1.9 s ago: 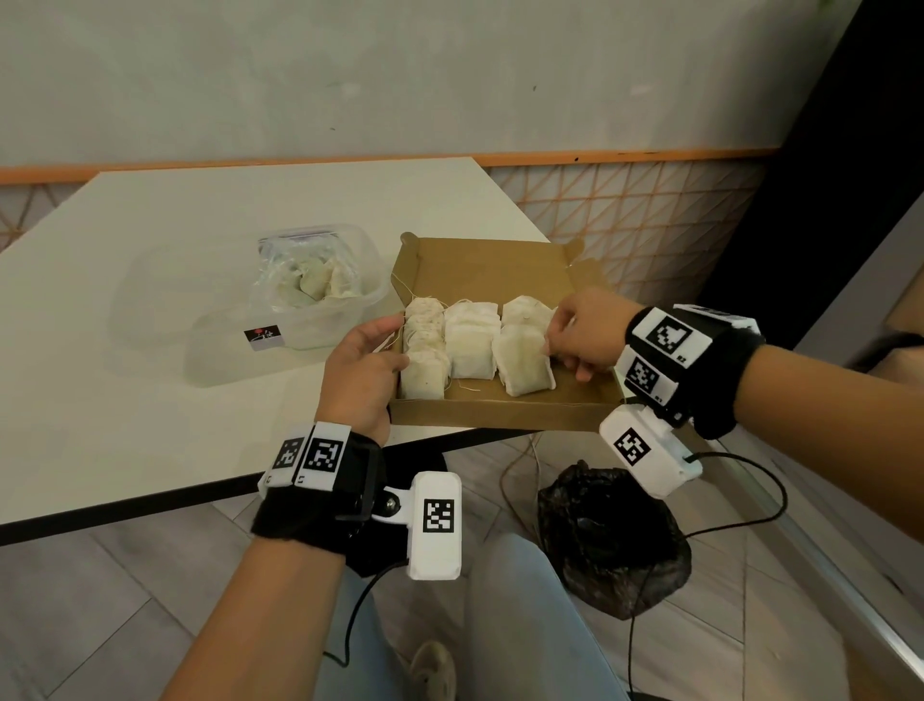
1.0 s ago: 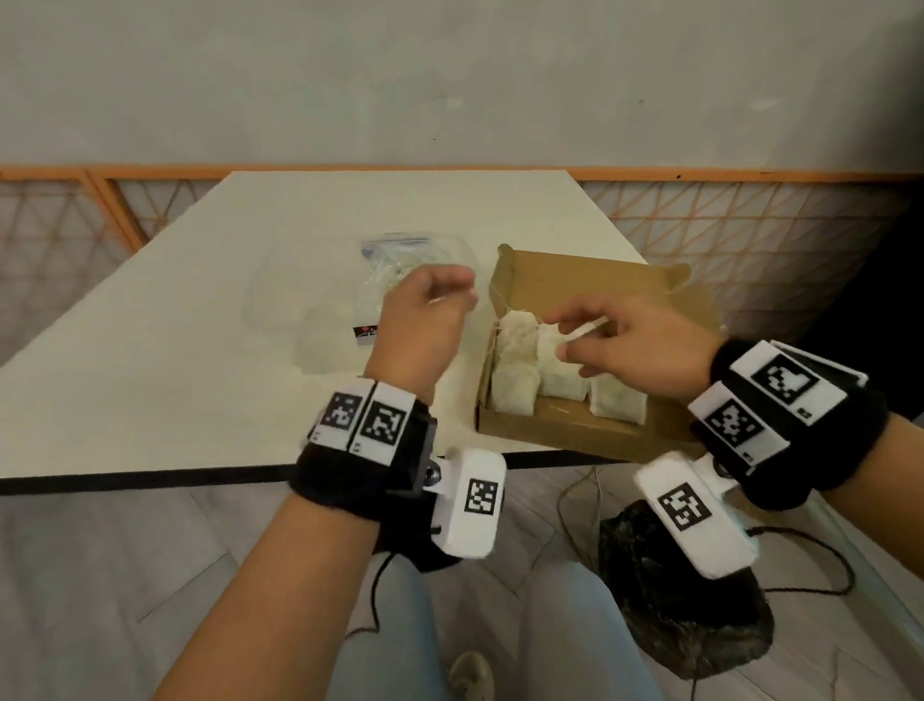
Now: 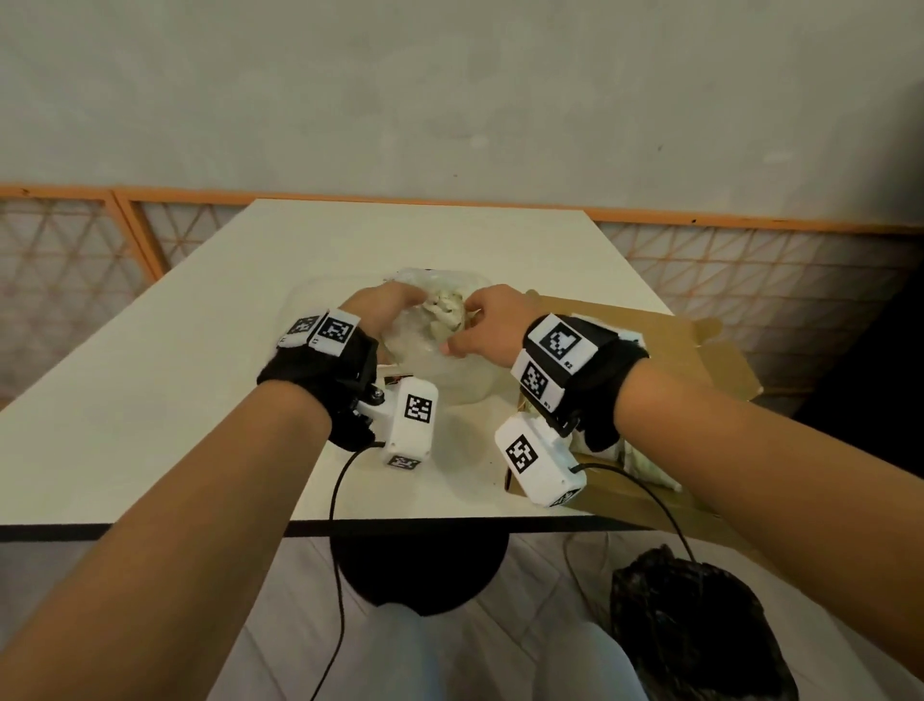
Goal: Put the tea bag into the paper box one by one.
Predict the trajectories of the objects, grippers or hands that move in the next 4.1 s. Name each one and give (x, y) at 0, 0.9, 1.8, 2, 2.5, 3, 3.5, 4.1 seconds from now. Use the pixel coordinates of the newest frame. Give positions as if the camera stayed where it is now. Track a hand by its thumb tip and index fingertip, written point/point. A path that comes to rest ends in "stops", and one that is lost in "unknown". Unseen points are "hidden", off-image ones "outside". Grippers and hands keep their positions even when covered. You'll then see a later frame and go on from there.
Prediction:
clear plastic bag of tea bags: (436, 318) (440, 326) (435, 334) (435, 334) (435, 334) (435, 334) (435, 334) (426, 335)
bunch of tea bags: hidden hidden (439, 279) (420, 286) (421, 309) (395, 316) (391, 317) (383, 320)
left hand: (441, 295)/(428, 319) (411, 336)/(434, 300) (440, 314)/(416, 238) (393, 301)/(416, 268) (447, 271)/(435, 287) (400, 316)/(404, 292) (395, 313)/(395, 299) (387, 311)/(376, 306)
right hand: (437, 344)/(458, 322) (432, 296)/(444, 294) (413, 263)/(415, 273) (436, 285)/(412, 277) (430, 295)/(425, 277) (466, 338)/(468, 340) (472, 346)/(459, 343) (448, 329)/(435, 332)

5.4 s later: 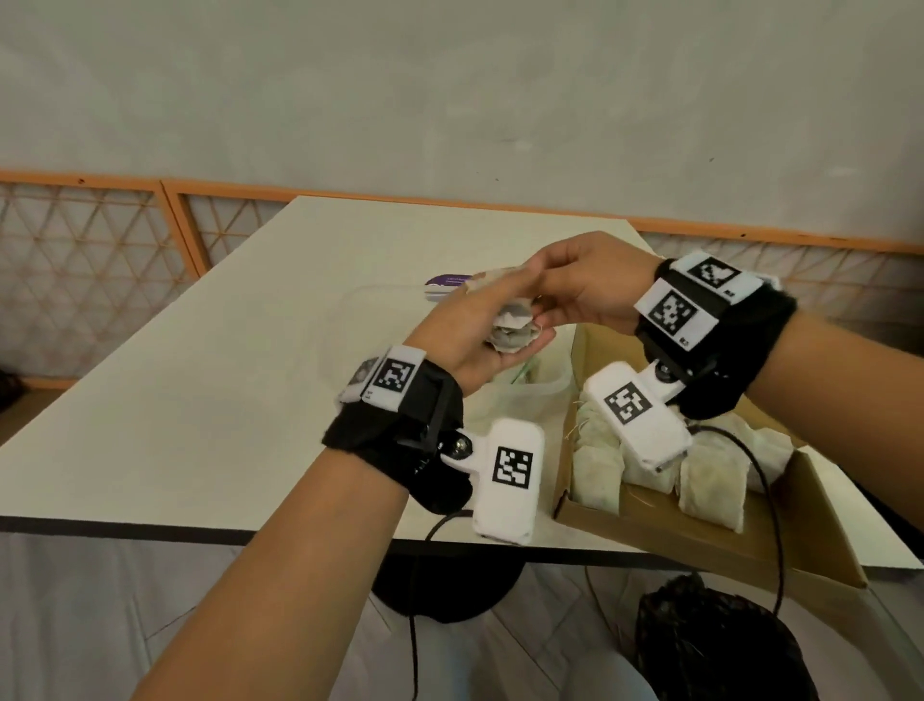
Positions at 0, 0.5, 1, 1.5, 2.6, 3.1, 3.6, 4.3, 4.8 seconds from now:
brown cardboard box: (693, 460) (693, 460) (670, 425) stops
bunch of tea bags: (510, 318) (628, 398) (648, 414) (662, 430) (663, 423) (645, 419) (653, 417) (654, 420) (628, 416)
left hand: (537, 256)/(546, 277) (649, 370)/(663, 368) (677, 391)/(687, 396) (710, 417)/(701, 404) (697, 399)/(683, 400) (663, 383)/(669, 394) (674, 389)/(678, 398) (662, 385)/(656, 395) (629, 360)/(621, 374)
right hand: (515, 290)/(519, 289) (857, 426)/(858, 399) (766, 454)/(780, 408) (714, 404)/(711, 391) (710, 411)/(713, 399) (711, 407)/(725, 409) (680, 418)/(675, 422) (702, 400)/(691, 422) (705, 404)/(705, 414)

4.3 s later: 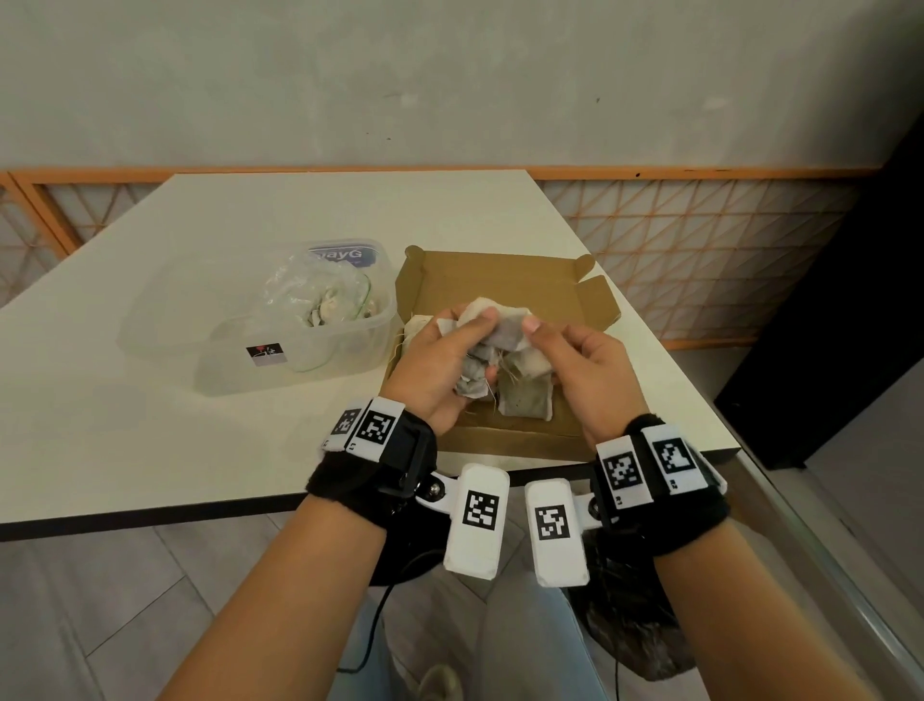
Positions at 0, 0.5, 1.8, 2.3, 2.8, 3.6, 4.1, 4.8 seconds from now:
bunch of tea bags: (485, 347) (463, 347) (479, 351) (486, 354) (479, 348) (474, 352) (481, 359) (477, 362)
left hand: (495, 314)/(485, 323) (458, 293)/(447, 306) (500, 309)/(503, 313) (507, 316)/(508, 317) (491, 307)/(495, 313) (483, 310)/(489, 312) (496, 322)/(498, 328) (495, 325)/(512, 323)
right hand: (522, 321)/(516, 343) (535, 326)/(532, 335) (534, 335)/(526, 317) (546, 321)/(541, 311) (525, 336)/(530, 320) (514, 342)/(513, 333) (546, 326)/(541, 320) (541, 323)/(535, 325)

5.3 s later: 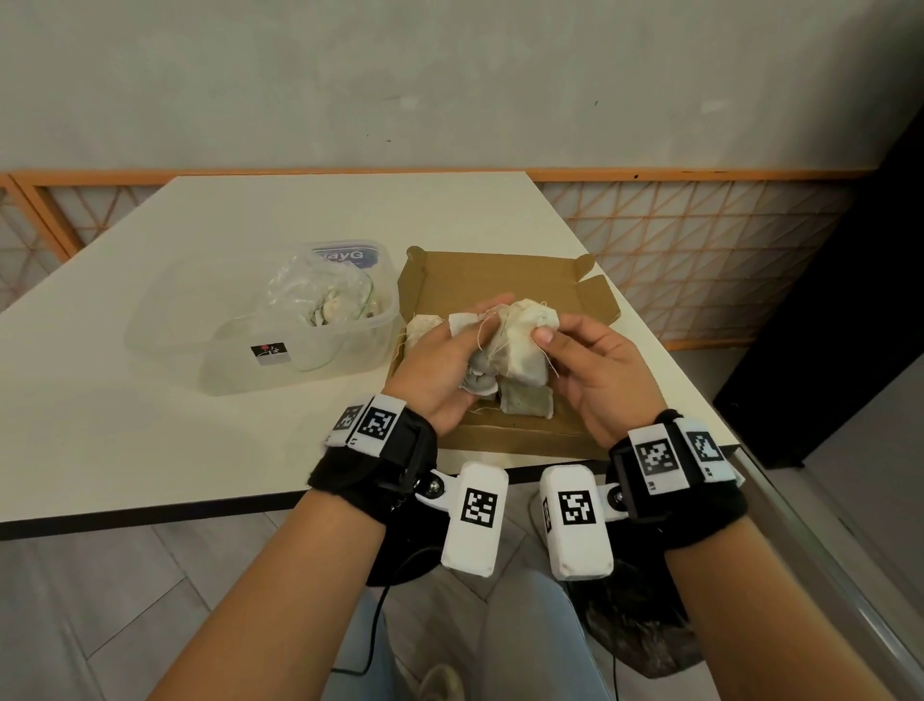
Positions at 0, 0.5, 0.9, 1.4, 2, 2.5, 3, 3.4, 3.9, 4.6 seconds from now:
bunch of tea bags: (478, 360) (476, 359) (465, 352) (469, 339) (487, 369) (494, 374) (487, 372) (490, 378) (485, 364) (483, 363)
white tea bag: (523, 341) (515, 349) (556, 322) (536, 338) (545, 333) (531, 328) (528, 321) (524, 322) (537, 329) (524, 330)
left hand: (497, 315)/(517, 301) (510, 319)/(506, 325) (454, 293)/(469, 315) (462, 308)/(488, 290) (532, 312)/(523, 325) (530, 339)/(527, 340) (515, 307)/(525, 331) (526, 346)/(532, 340) (498, 306)/(513, 320) (503, 293)/(525, 320)
right hand: (539, 333)/(531, 322) (520, 338)/(514, 330) (562, 317)/(557, 313) (541, 329)/(532, 322) (551, 322)/(546, 313) (535, 319)/(538, 310) (542, 317)/(547, 320) (524, 315)/(536, 287) (548, 324)/(553, 326) (532, 331)/(537, 332)

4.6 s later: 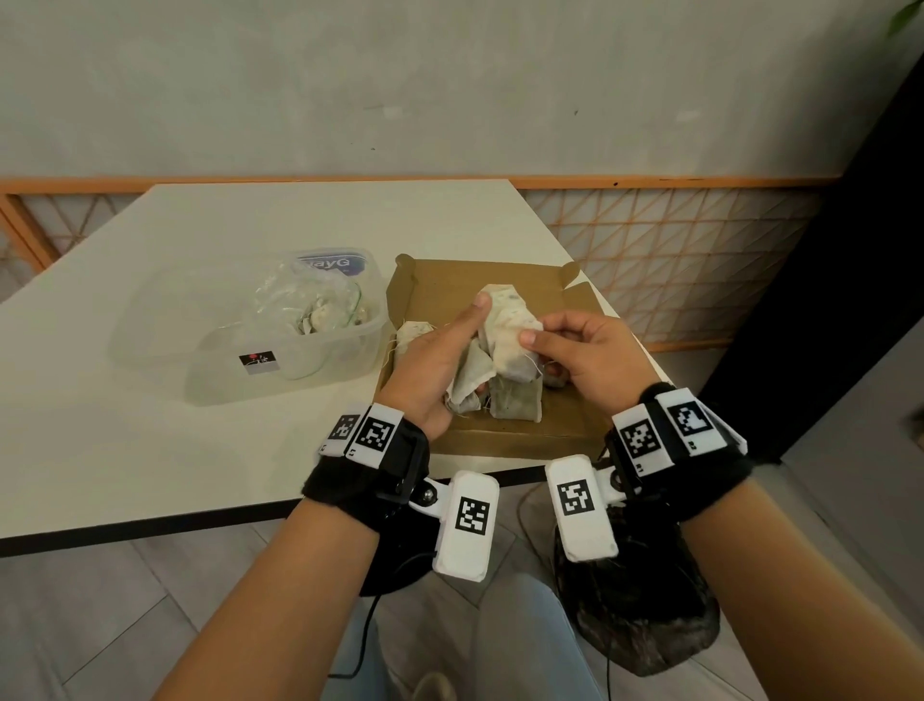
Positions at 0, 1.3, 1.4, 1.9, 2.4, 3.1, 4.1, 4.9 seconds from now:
bunch of tea bags: (472, 369) (471, 347) (472, 345) (448, 329) (478, 366) (484, 387) (476, 380) (465, 369)
white tea bag: (511, 335) (501, 377) (503, 380) (518, 407) (513, 336) (519, 344) (561, 372) (558, 374)
left hand: (491, 300)/(512, 325) (475, 305)/(500, 317) (474, 303)/(496, 318) (428, 291)/(453, 308) (488, 307)/(510, 315) (517, 333)/(528, 329) (497, 329)/(506, 332) (463, 308)/(482, 321)
right hand: (519, 336)/(524, 337) (503, 362)/(513, 351) (502, 366)/(509, 345) (511, 386)/(510, 387) (512, 324)/(524, 302) (512, 331)/(515, 288) (557, 361)/(562, 343) (552, 399)/(562, 375)

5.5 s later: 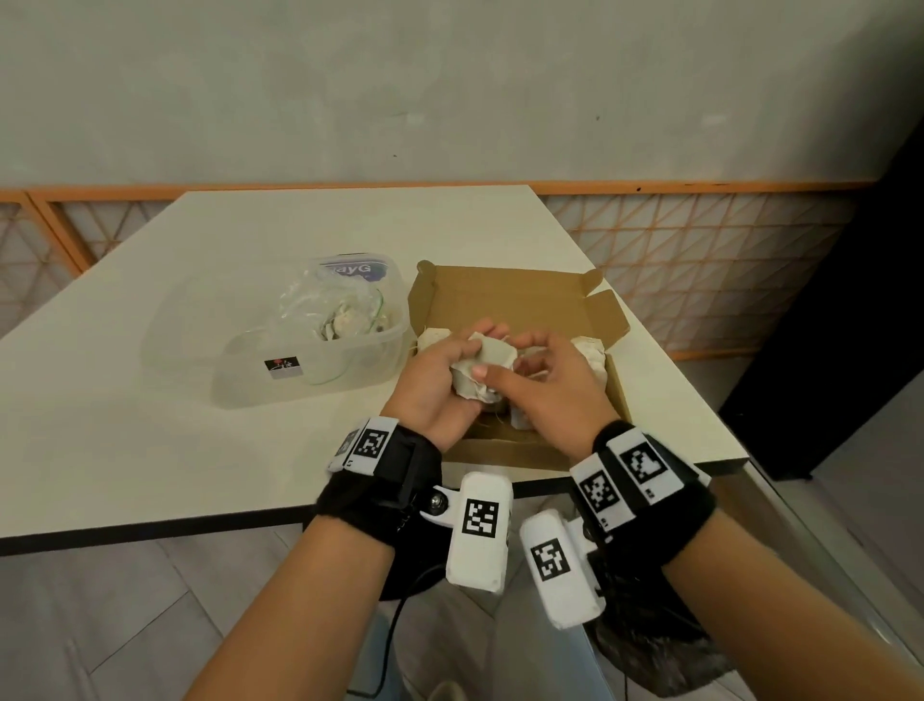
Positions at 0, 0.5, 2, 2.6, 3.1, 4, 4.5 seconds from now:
bunch of tea bags: (482, 369) (489, 376) (494, 368) (426, 348) (427, 354) (435, 333) (455, 340)
small pale green tea bag: hidden hidden hidden (513, 388) (478, 370) (474, 387) (478, 387)
left hand: (480, 341)/(501, 324) (499, 351)/(510, 331) (509, 369)/(519, 317) (431, 353)/(429, 292) (429, 344)/(427, 300) (418, 317)/(427, 305) (443, 320)/(448, 315)
right hand: (474, 366)/(502, 340) (495, 345)/(495, 339) (510, 340)/(506, 344) (520, 371)/(525, 364) (484, 359)/(483, 353) (475, 358)/(482, 358) (484, 329)/(492, 314)

